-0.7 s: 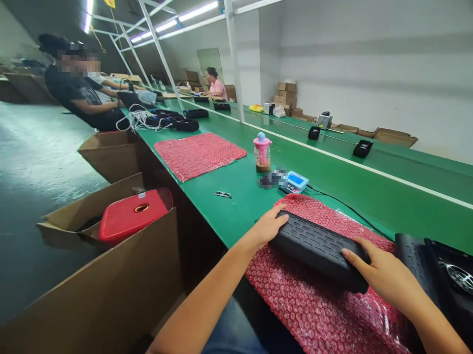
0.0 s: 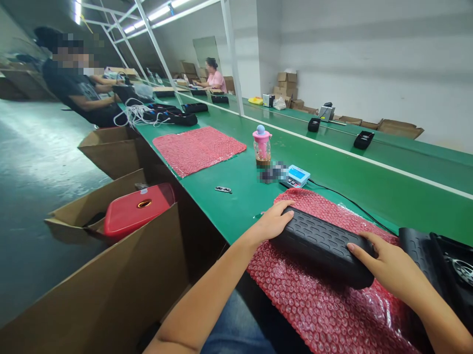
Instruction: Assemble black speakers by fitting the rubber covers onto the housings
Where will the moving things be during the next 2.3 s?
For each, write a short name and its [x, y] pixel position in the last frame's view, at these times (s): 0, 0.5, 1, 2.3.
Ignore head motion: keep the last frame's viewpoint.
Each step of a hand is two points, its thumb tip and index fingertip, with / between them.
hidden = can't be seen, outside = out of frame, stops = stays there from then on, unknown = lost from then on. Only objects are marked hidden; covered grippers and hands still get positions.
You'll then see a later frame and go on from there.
left hand: [292, 212]/[297, 203] [292, 213]/[297, 207] [293, 211]/[297, 207] [320, 228]/[315, 221]
right hand: [350, 244]/[357, 236] [351, 245]/[354, 237] [349, 243]/[352, 243] [345, 212]/[342, 211]

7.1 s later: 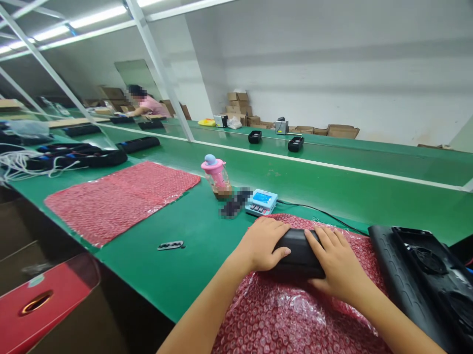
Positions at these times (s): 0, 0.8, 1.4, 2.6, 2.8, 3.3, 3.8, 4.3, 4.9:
black speaker housing: [297, 258] [322, 297] [317, 296] [315, 296] [315, 295] [315, 294] [315, 294] [315, 293] [311, 294]
black textured rubber cover: [297, 233] [325, 267] [321, 266] [320, 266] stops
left hand: [291, 253]/[293, 230] [297, 317]/[312, 261] [294, 320]/[310, 261] [294, 321]/[309, 261] [295, 323]/[309, 261] [294, 320]/[308, 260] stops
right hand: [312, 276]/[305, 234] [349, 332]/[336, 291] [350, 321]/[332, 289] [346, 325]/[330, 290] [346, 321]/[331, 289] [343, 316]/[333, 289] [345, 312]/[334, 288] [347, 312]/[334, 289] [331, 334]/[316, 286]

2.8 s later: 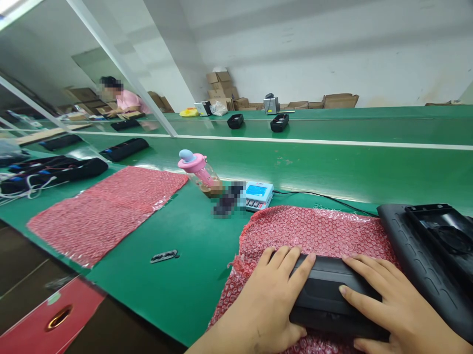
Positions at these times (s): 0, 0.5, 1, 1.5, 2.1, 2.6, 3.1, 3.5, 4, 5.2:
right hand: [360, 321]/[341, 291] [358, 321]/[344, 293] [360, 317]/[345, 292] [362, 318]/[345, 293] [345, 340]/[324, 293] [343, 311]/[318, 291] [343, 318]/[309, 293] [354, 320]/[312, 290] [356, 321]/[310, 290] [363, 326]/[307, 291]

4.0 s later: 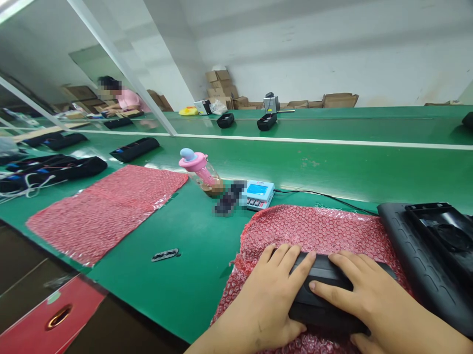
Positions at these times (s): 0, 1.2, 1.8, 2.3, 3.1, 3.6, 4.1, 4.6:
black speaker housing: [321, 295] [320, 295] [321, 295] [321, 294] [320, 293] [321, 291] [317, 295] [346, 203]
black textured rubber cover: [322, 260] [322, 260] [322, 260] [322, 259] [320, 259] [320, 257] [317, 258] [376, 182]
left hand: [301, 324]/[314, 257] [302, 323]/[313, 258] [299, 326]/[313, 259] [299, 323]/[313, 258] [298, 321]/[312, 257] [297, 319]/[311, 256] [308, 344]/[317, 265] [290, 234]/[293, 236]
right hand: [358, 317]/[312, 287] [365, 322]/[310, 288] [374, 325]/[310, 289] [372, 324]/[311, 287] [362, 318]/[325, 289] [353, 317]/[334, 297] [352, 315]/[318, 260] [352, 210]/[357, 168]

